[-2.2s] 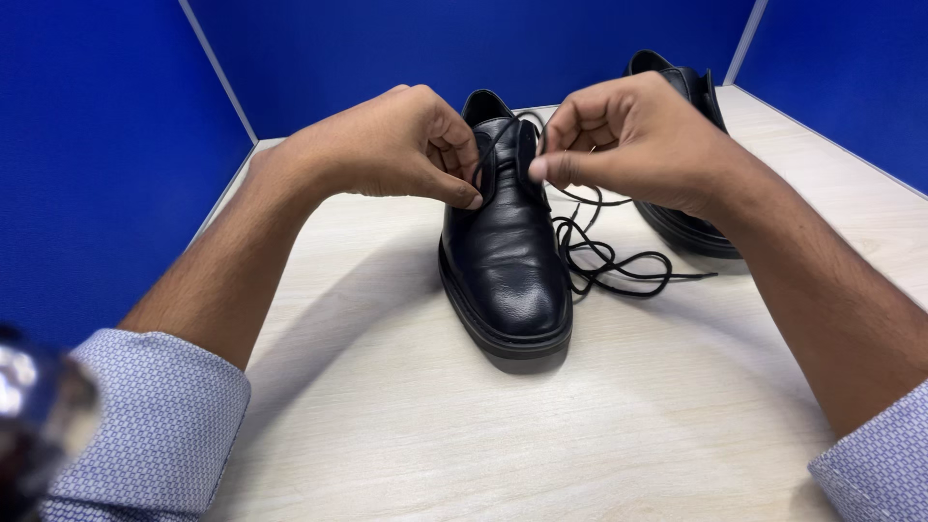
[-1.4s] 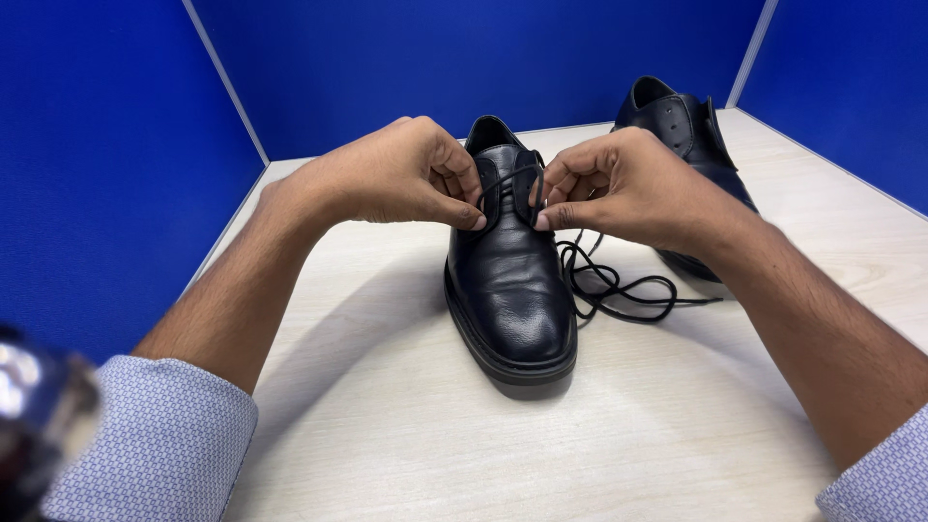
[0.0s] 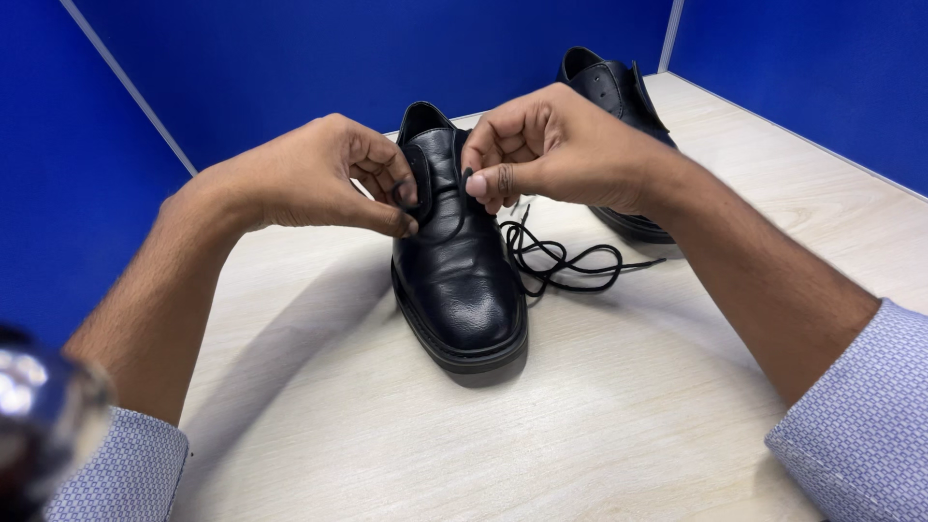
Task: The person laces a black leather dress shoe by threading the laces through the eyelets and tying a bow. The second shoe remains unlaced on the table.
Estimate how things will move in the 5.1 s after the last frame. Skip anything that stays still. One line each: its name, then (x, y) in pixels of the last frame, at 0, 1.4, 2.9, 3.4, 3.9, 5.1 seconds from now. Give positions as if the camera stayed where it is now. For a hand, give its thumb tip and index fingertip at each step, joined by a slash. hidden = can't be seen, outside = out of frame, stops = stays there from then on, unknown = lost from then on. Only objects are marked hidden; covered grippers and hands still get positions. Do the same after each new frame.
black shoelace: (467, 196) (409, 225) (390, 248) (379, 247) (370, 229) (376, 271)
left hand: (405, 237)/(401, 204) (400, 215)/(399, 208) (409, 214)/(398, 209) (395, 228)/(386, 223) (389, 223)/(379, 218) (379, 260)/(374, 256)
right hand: (471, 193)/(473, 188) (480, 187)/(472, 179) (469, 196)/(480, 200) (484, 198)/(490, 206) (492, 201)/(497, 205) (457, 223)/(493, 220)

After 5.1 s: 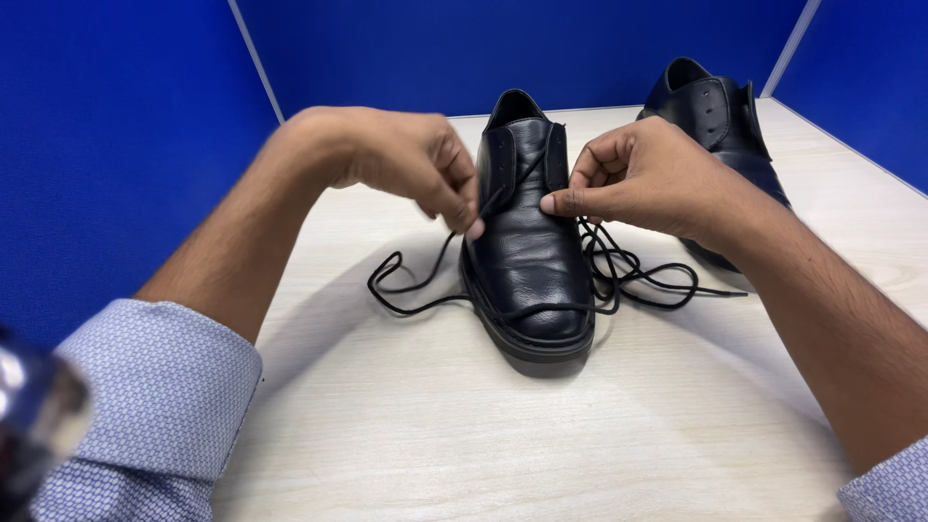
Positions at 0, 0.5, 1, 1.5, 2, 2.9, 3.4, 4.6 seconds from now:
black leather dress shoe: (526, 236) (531, 234) (535, 231) (536, 237) (534, 238) (407, 194) (394, 198) (400, 149)
black leather dress shoe: (718, 145) (718, 145) (718, 145) (718, 145) (718, 145) (718, 145) (712, 161) (490, 146)
black shoelace: (450, 244) (461, 255) (444, 255) (579, 82) (626, 239) (599, 219) (566, 235) (566, 235)
left hand: (468, 232)/(461, 228) (501, 204)/(489, 195) (467, 225)/(457, 223) outside/(561, 20) (566, 131)/(522, 88) (426, 150)/(417, 99) (450, 135)/(426, 69) (527, 85)/(531, 121)
right hand: (549, 209)/(584, 213) (552, 210)/(588, 213) (549, 203)/(586, 185) (593, 165)/(555, 200) (627, 187)/(639, 189) (640, 221)/(644, 190) (658, 200)/(739, 156) (517, 153)/(537, 109)

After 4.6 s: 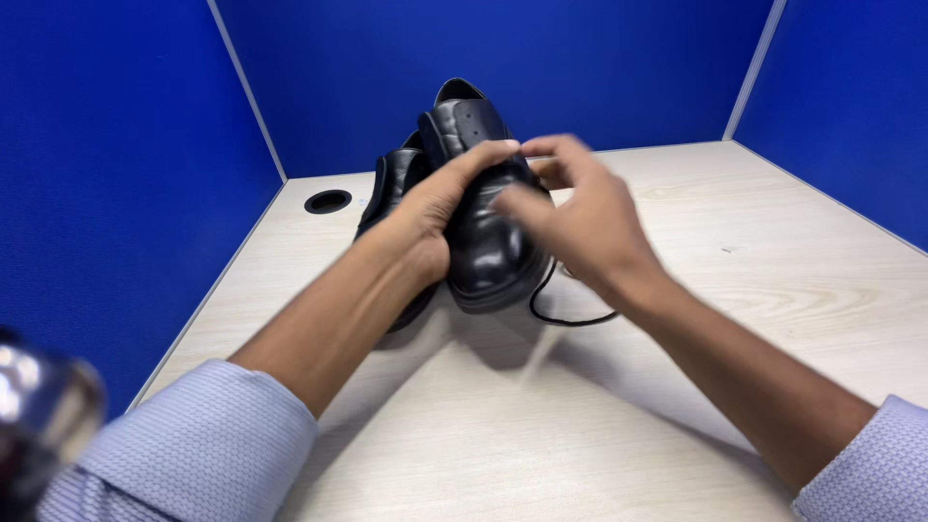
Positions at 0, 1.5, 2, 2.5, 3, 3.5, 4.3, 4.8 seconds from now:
black leather dress shoe: (486, 203) (519, 257) (548, 262) (549, 251) stops
black shoelace: (551, 312) (702, 162) (615, 171) (554, 97) (499, 118) (595, 133) (537, 155) (502, 117)
left hand: (517, 143)/(523, 172) (543, 238)/(502, 244) (580, 188)/(532, 108) (464, 66)/(479, 72) (388, 103)/(401, 105) (485, 123)/(500, 121) (540, 108)/(529, 120) (465, 85)/(450, 93)
right hand: (511, 203)/(528, 162) (742, 114)/(731, 109) (626, 140)/(626, 123) (608, 164)/(626, 142) (626, 159)/(657, 168) (717, 62)/(694, 64) (548, 145)/(517, 173) (552, 144)/(540, 172)

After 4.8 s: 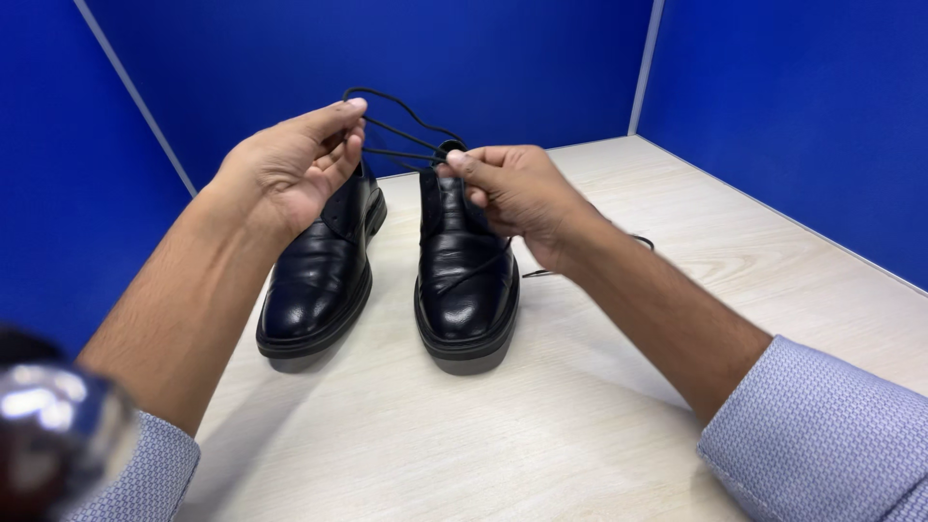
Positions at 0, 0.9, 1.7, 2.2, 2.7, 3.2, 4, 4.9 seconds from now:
black shoelace: (399, 133) (430, 255) (487, 138) (449, 334) (424, 336) (417, 363) (400, 347) (393, 362)
left hand: (361, 105)/(348, 113) (507, 194)/(498, 216) (428, 198)/(405, 187) (470, 184)/(452, 163) (428, 205)/(427, 210) (447, 232)/(445, 232) (457, 220)/(460, 214) (478, 226)/(475, 218)
right hand: (452, 156)/(445, 183) (489, 198)/(492, 208) (559, 113)/(561, 131) (490, 196)/(504, 205) (507, 209)/(519, 228) (520, 149)/(529, 155) (511, 213)/(516, 214) (501, 219)/(504, 223)

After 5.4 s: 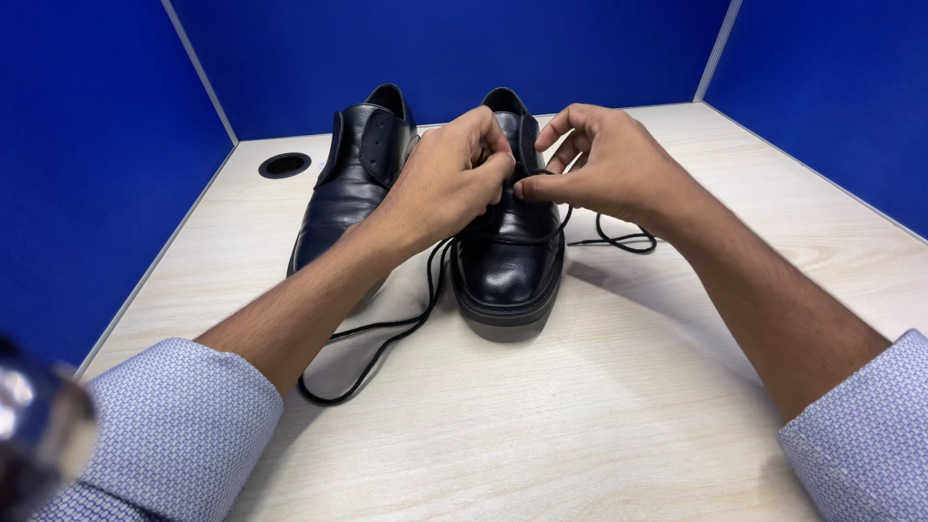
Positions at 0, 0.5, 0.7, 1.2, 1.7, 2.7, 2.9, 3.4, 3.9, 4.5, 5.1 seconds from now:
black leather dress shoe: (506, 220) (508, 217) (508, 217) (501, 219) (502, 213) (516, 223) (511, 245) stops
black shoelace: (423, 312) (425, 316) (425, 315) (425, 309) (432, 303) (442, 293) (447, 293) (442, 272) (440, 271) (440, 269) (447, 252)
left hand: (506, 160)/(502, 168) (500, 139)/(498, 144) (474, 134)/(476, 117) (450, 157)/(446, 154) (462, 166)/(453, 162) (478, 149)/(463, 155) (497, 136)/(493, 115) (519, 125)/(522, 118) (515, 104)/(514, 122) (503, 108)/(494, 109) (505, 68)/(503, 81)
right hand: (528, 194)/(547, 155) (508, 158)/(516, 149) (511, 151)/(513, 149) (518, 133)/(504, 129) (496, 170)/(500, 154) (509, 145)/(510, 148) (515, 131)/(515, 127) (505, 69)/(504, 74) (508, 64)/(501, 70) (551, 102)/(532, 77) (517, 137)/(501, 118)

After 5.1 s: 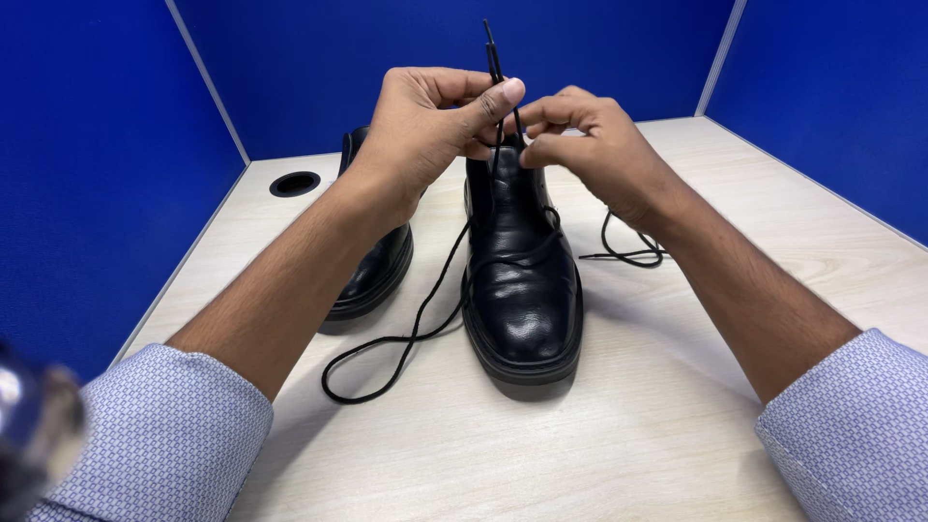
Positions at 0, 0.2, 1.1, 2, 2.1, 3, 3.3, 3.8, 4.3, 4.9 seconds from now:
black leather dress shoe: (519, 264) (519, 264) (519, 264) (519, 264) (519, 264) (519, 264) (519, 264) (519, 264) (536, 256) (528, 249)
black shoelace: (457, 268) (456, 268) (535, 127) (498, 104) (508, 103) (526, 127) (525, 116) (501, 111) (440, 99) (439, 133)
left hand: (513, 92)/(511, 105) (510, 85)/(511, 101) (537, 149)/(536, 145) (494, 76)/(495, 99) (503, 71)/(508, 93) (498, 176)/(490, 184) (537, 148)/(521, 146) (520, 128)/(529, 148) outside/(384, 12) (316, 44)/(337, 45)
right hand: (525, 158)/(510, 140) (504, 167)/(504, 166) (592, 48)/(570, 60) (506, 133)/(507, 142) (503, 150)/(504, 151) (567, 71)/(554, 89) (564, 56)/(549, 70) (528, 83)/(514, 92) (489, 177)/(481, 155) (547, 160)/(555, 174)

